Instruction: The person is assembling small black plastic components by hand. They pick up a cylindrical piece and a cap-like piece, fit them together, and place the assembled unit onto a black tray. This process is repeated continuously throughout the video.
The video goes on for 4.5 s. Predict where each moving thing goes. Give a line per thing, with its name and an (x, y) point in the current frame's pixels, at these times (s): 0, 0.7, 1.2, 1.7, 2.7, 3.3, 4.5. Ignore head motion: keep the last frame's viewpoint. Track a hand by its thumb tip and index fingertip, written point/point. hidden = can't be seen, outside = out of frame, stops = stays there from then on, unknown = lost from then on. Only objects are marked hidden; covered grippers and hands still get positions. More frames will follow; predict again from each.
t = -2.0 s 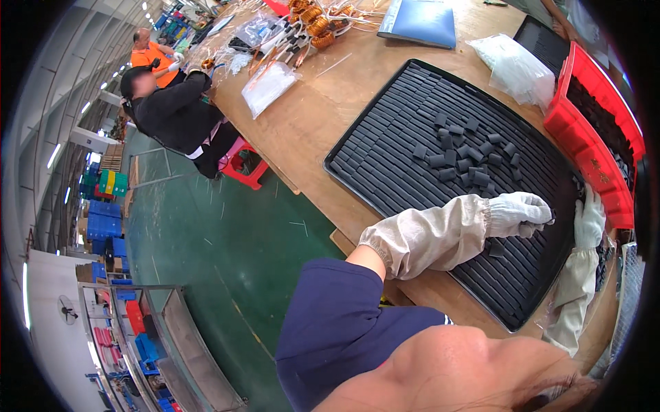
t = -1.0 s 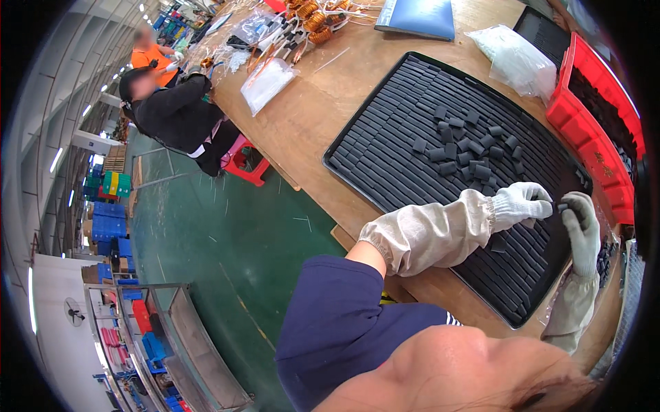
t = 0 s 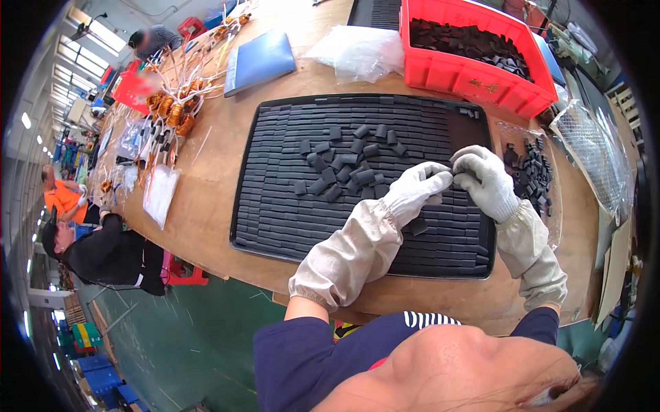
black flattened sleeve: (452, 172) (478, 145) (460, 163) hidden hidden hidden hidden
black flattened sleeve: hidden (411, 158) (411, 143) (444, 167) (450, 170) (440, 162) (467, 157)
left hand: (449, 175)/(450, 176) (424, 164)/(419, 142) (412, 147)/(423, 142) (444, 177)/(447, 180) (446, 175)/(452, 173) (437, 167)/(440, 166) (447, 173)/(448, 167)
right hand: (458, 183)/(460, 172) (485, 153)/(482, 139) (469, 168)/(466, 159) (457, 175)/(453, 161) (468, 118)/(465, 111) (457, 138)/(454, 127) (474, 166)/(471, 154)

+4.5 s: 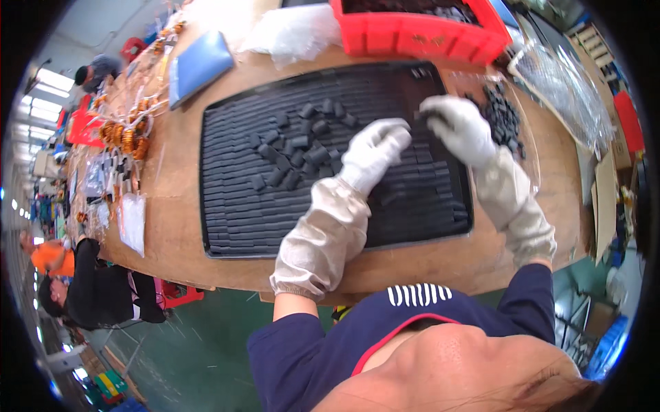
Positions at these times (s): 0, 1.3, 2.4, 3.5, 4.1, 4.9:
handful of black sleeves: hidden hidden hidden (294, 135) (298, 131) (300, 117)
left hand: (405, 135)/(405, 128) (357, 125)/(368, 121) (400, 141)/(405, 134) (341, 165)/(309, 120) (313, 127)/(308, 113) (298, 112)/(309, 96)
right hand: (432, 122)/(426, 110) (410, 184)/(411, 174) (423, 187)/(419, 171) (424, 178)/(417, 168) (425, 177)/(418, 168) unknown

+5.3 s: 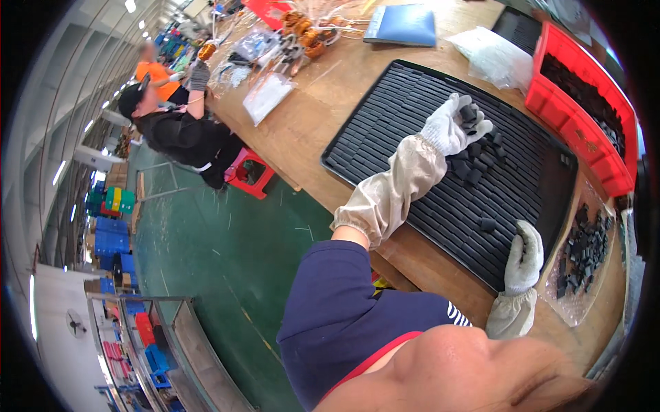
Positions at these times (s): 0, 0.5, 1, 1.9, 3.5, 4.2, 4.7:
handful of black sleeves: (469, 116) (474, 124) (504, 160) (511, 169) (507, 185) hidden hidden
black flattened sleeve: hidden hidden hidden (517, 167) (529, 173) (531, 175) (531, 184)
small dark insert: (563, 158) (563, 158) (563, 158) (563, 158) (565, 160) (535, 177) (540, 182)
left hand: (452, 93)/(465, 100) (465, 100)/(480, 104) (505, 141)/(517, 144) (507, 155)/(516, 145) (523, 168)/(528, 177) (526, 178)/(528, 174) (527, 187)/(528, 182)
right hand: (520, 236)/(520, 225) (515, 240)/(518, 230) (514, 237)/(519, 223) (523, 174)/(524, 163) (570, 166)/(572, 157) (541, 183)/(538, 169) (543, 187)/(545, 177)

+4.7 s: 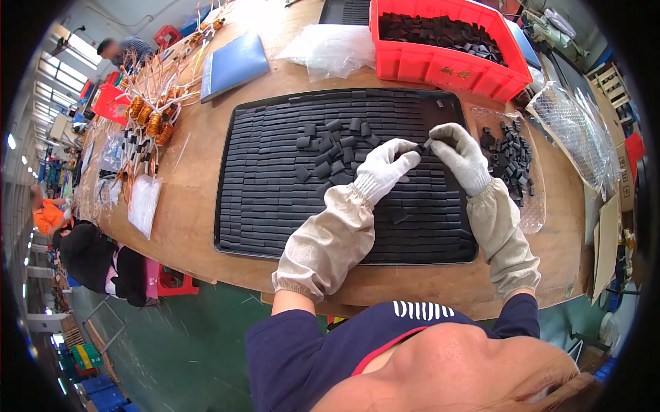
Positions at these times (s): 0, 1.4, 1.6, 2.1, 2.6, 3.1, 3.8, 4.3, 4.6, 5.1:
handful of black sleeves: hidden hidden (393, 164) (402, 165) (413, 181) hidden hidden hidden hidden hidden
black flattened sleeve: (420, 149) (435, 146) hidden hidden hidden hidden hidden hidden hidden hidden
small dark insert: (440, 104) (440, 104) (440, 104) (432, 107) (425, 163) (425, 168) hidden hidden hidden hidden
black flattened sleeve: hidden hidden hidden hidden (423, 158) (428, 168) (438, 166) stops
left hand: (417, 156)/(416, 149) (402, 141)/(407, 141) (398, 142)/(405, 139) (409, 147)/(413, 137) (426, 162)/(426, 145) (424, 157)/(424, 164) (431, 165)/(432, 170) (438, 175)/(436, 171) stops
right hand: (434, 146)/(430, 135) (447, 155)/(436, 142) (453, 138)/(441, 128) (439, 110)/(433, 101) (435, 164)/(427, 155) (443, 171)/(434, 162) (454, 173)/(448, 162) (454, 168)/(447, 160) (451, 171)/(450, 163) (450, 165)/(447, 159)

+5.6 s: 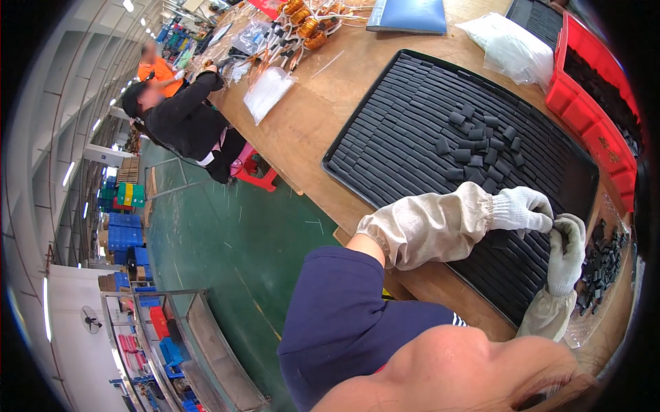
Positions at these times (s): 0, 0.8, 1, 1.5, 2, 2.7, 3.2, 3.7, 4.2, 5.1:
black flattened sleeve: (554, 220) (563, 197) hidden hidden hidden hidden hidden hidden hidden hidden
black flattened sleeve: hidden hidden hidden hidden (556, 212) (556, 224) (553, 226) (549, 222) (549, 222) hidden
small dark insert: hidden hidden hidden hidden hidden hidden (602, 274) (559, 224) (552, 224) hidden
left hand: (548, 228)/(547, 224) (550, 231)/(547, 230) (553, 200)/(554, 214) (557, 220)/(559, 208) (555, 217)/(551, 221) (555, 218)/(552, 224) (551, 222)/(549, 226) (548, 221)/(546, 223) (545, 223)/(544, 223) (553, 210)/(557, 211)
right hand: (556, 234)/(559, 225) (569, 212)/(568, 196) (572, 211)/(574, 191) (552, 225)/(554, 211) (560, 228)/(561, 214) (598, 281)/(605, 267) (601, 283)/(608, 273) (558, 234)/(564, 218) (551, 235)/(555, 225) (568, 253)/(570, 239)

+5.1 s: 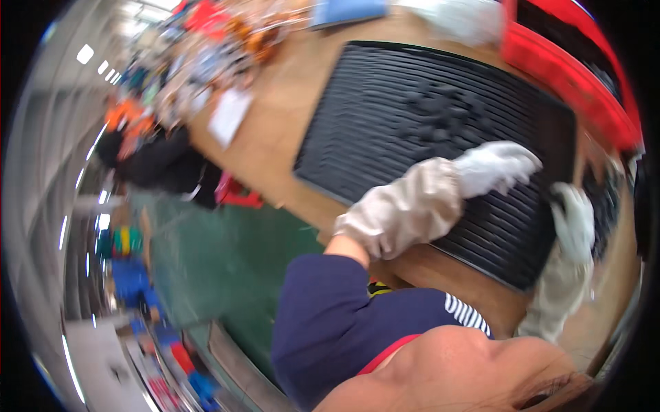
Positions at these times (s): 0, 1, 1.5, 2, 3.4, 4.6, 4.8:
left hand: (529, 166)/(535, 166) (530, 180)/(547, 177) (534, 201)/(535, 195) (534, 195)/(532, 190) (534, 200)/(534, 195) stops
right hand: (559, 204)/(558, 190) (543, 188)/(543, 175) (546, 202)/(544, 185) (545, 198)/(543, 178) (554, 201)/(554, 190) (590, 239)/(592, 233) (562, 225)/(567, 215)

